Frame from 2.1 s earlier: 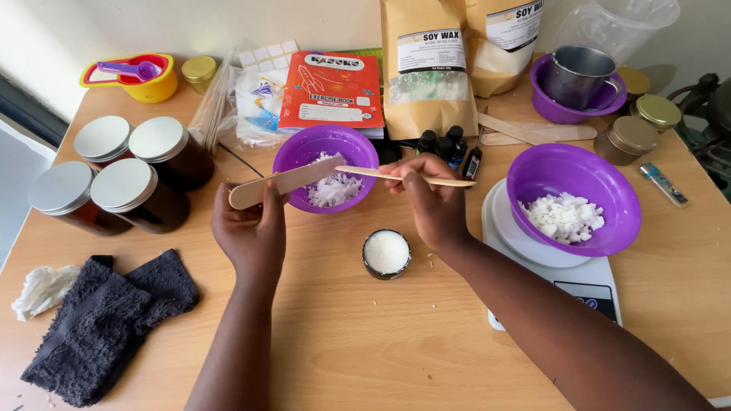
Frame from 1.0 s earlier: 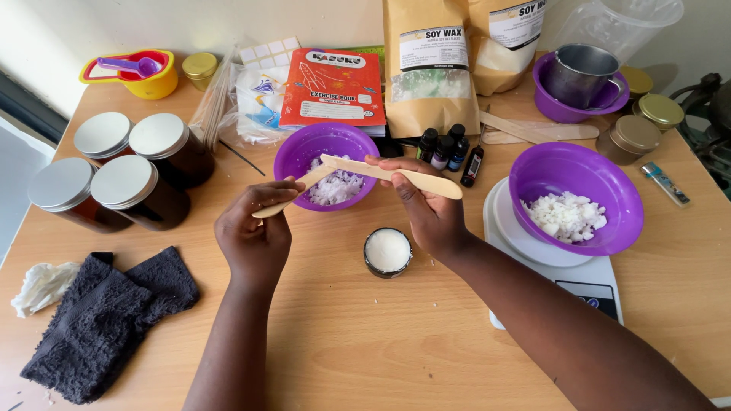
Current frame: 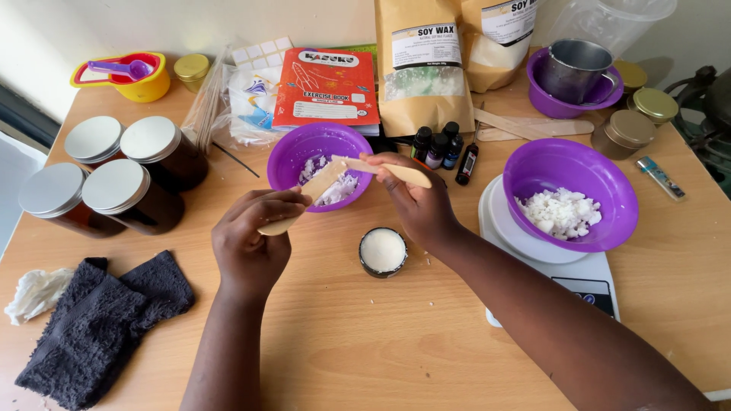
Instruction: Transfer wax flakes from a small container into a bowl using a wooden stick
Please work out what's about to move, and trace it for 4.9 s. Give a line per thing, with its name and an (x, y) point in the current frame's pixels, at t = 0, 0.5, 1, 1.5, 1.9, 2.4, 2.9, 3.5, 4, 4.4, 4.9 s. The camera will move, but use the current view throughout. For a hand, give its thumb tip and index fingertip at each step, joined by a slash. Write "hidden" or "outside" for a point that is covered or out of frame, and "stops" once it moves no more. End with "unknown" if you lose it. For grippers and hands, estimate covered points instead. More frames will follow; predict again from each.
wooden craft stick: (305, 195) (296, 194) (295, 194) (295, 196) (276, 187) (246, 184) (285, 194) (264, 182) (290, 191) stops
wooden craft stick: (382, 170) (377, 175) (384, 172) (381, 174) (384, 175) (402, 158) (385, 174) (403, 171) (377, 189) (379, 176) (396, 163)
left hand: (287, 195)/(305, 216) (279, 195)/(299, 211) (276, 192)/(294, 210) (278, 194)/(296, 213) (250, 189)/(274, 202) (225, 187)/(223, 194) (277, 194)/(274, 199) (243, 183)/(242, 189) (266, 192)/(291, 201) (265, 189)/(286, 202) (272, 186)/(279, 195)
right hand: (383, 168)/(368, 159) (377, 174)/(364, 165) (384, 171)/(370, 161) (381, 175)/(366, 162) (386, 173)/(372, 163) (404, 152)/(416, 155) (380, 171)/(387, 171) (403, 164)/(405, 167) (377, 190)/(372, 185) (377, 172)/(373, 166) (405, 156)/(412, 147)

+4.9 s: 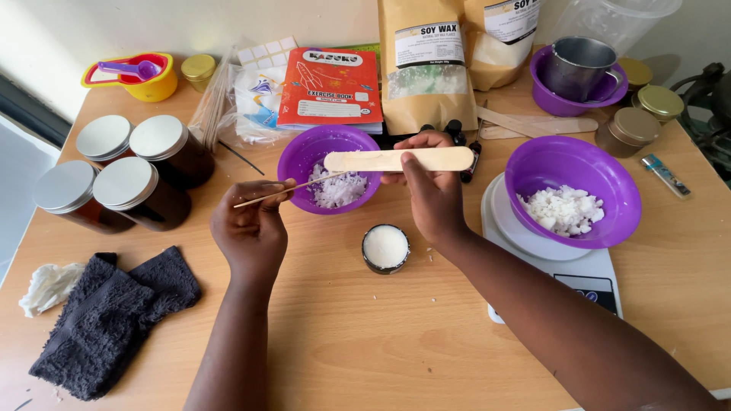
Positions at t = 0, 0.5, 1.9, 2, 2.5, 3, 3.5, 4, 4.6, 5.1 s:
wooden craft stick: (292, 188) (268, 177) stops
wooden craft stick: (399, 161) (421, 161) (468, 148) (463, 154) (409, 185) (427, 187) (425, 197) (436, 190) stops
small black container of white wax: (385, 248) (385, 248) (385, 248) (385, 248) (390, 256) (400, 263) (405, 266) stops
left hand: (276, 184)/(283, 193) (242, 181)/(232, 182) (360, 298)/(347, 258) (369, 301)/(365, 226) (384, 288)/(393, 239) (397, 299)/(400, 241) (413, 309)/(401, 253) stops
right hand: (407, 154)/(414, 145) (423, 156)/(437, 146) (519, 105)/(481, 110) (506, 111)/(473, 117) (426, 137)/(406, 146) (447, 140)/(436, 143) (434, 159)/(440, 158) (450, 141)/(449, 148) (455, 131)/(449, 139) (451, 131)/(445, 140)

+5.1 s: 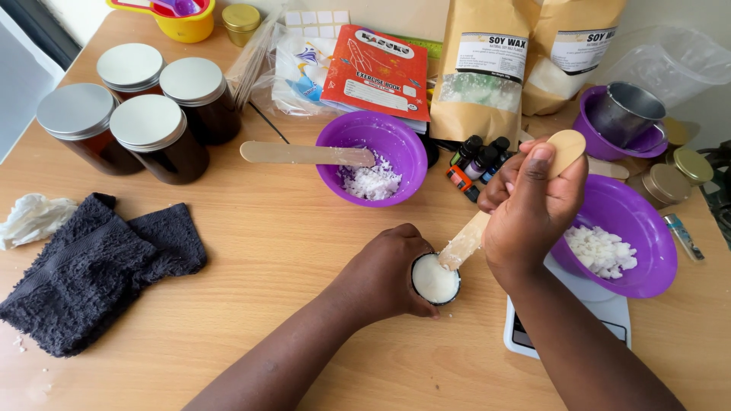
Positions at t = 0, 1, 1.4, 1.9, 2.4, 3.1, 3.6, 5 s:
wooden craft stick: (511, 202) (502, 201) (497, 203) (489, 206) (479, 211) (503, 204) (530, 205) (522, 200)
left hand: (435, 324)/(436, 265) (436, 317)/(435, 261) (435, 316)/(434, 260) (433, 315)/(433, 260) (434, 316)/(431, 259) (410, 302)/(436, 251) (426, 311)/(432, 260) (430, 315)/(427, 257)
right hand: (547, 147)/(530, 155) (542, 142)/(523, 145) (535, 142)/(517, 146) (521, 146)/(507, 150) (510, 152)/(498, 157) (548, 136)/(530, 143) (573, 155)/(553, 159) (561, 148)/(545, 155)

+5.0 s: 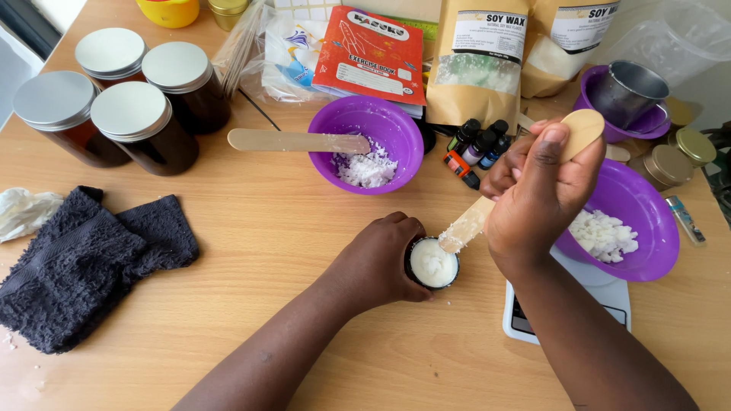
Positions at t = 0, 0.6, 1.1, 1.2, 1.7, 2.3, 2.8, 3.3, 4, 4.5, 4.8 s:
wooden craft stick: (520, 184) (516, 183) (498, 190) (507, 190) (514, 191) (513, 186) (497, 184) (486, 188) (477, 195) (512, 186) (504, 186)
right hand: (561, 128)/(544, 136) (558, 124)/(539, 134) (533, 132)/(516, 142) (542, 139)/(524, 145) (548, 142)/(536, 148) (548, 131)/(533, 141) (533, 124)/(515, 129) (518, 126)/(504, 134) (509, 132)/(496, 139) (553, 135)/(535, 142) (546, 133)/(526, 141)

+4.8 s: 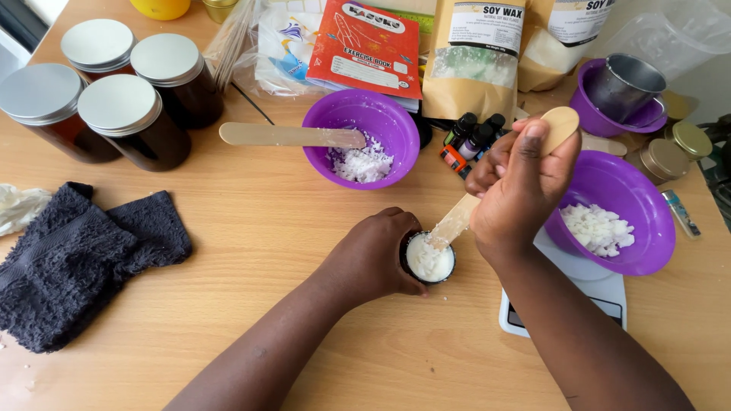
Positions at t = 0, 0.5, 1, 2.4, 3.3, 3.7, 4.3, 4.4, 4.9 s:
wooden craft stick: (500, 180) (490, 182) (473, 192) (490, 176) (508, 171) (509, 186) (499, 180) (495, 177) (483, 180)
right hand: (543, 126)/(522, 135) (531, 122)/(513, 128) (508, 130)/(495, 138) (547, 120)/(523, 132) (560, 110)/(533, 121) (537, 138)/(520, 149) (528, 122)/(512, 136) (529, 120)/(509, 133) (518, 120)/(501, 133)

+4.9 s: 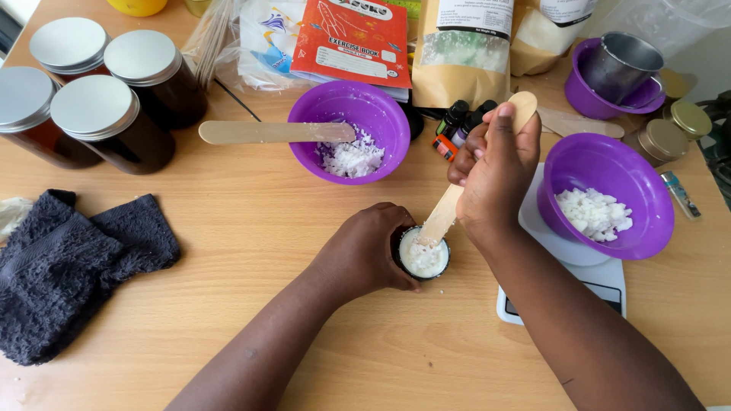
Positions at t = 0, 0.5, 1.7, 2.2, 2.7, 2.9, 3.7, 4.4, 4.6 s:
wooden craft stick: (476, 170) (483, 166) (494, 169) (475, 167) (544, 133) (508, 119) (441, 140) (446, 147) (435, 153)
small black container of white wax: (421, 252) (424, 250) (423, 250) (423, 250) (402, 193) (365, 129) (347, 109) stops
left hand: (413, 287)/(413, 231) (406, 278)/(426, 226) (412, 287)/(422, 236) (412, 288)/(422, 226) (393, 229)/(402, 162) (340, 150)/(375, 89) (313, 131)/(352, 83) (312, 137)/(347, 82) (312, 134)/(340, 76)
right hand: (510, 106)/(493, 121) (522, 100)/(501, 114) (543, 121)/(510, 138) (509, 100)/(490, 122) (628, 76)/(583, 109) (556, 94)/(530, 107) (455, 142)/(447, 147) (460, 158)/(456, 156) (443, 161)/(440, 163)

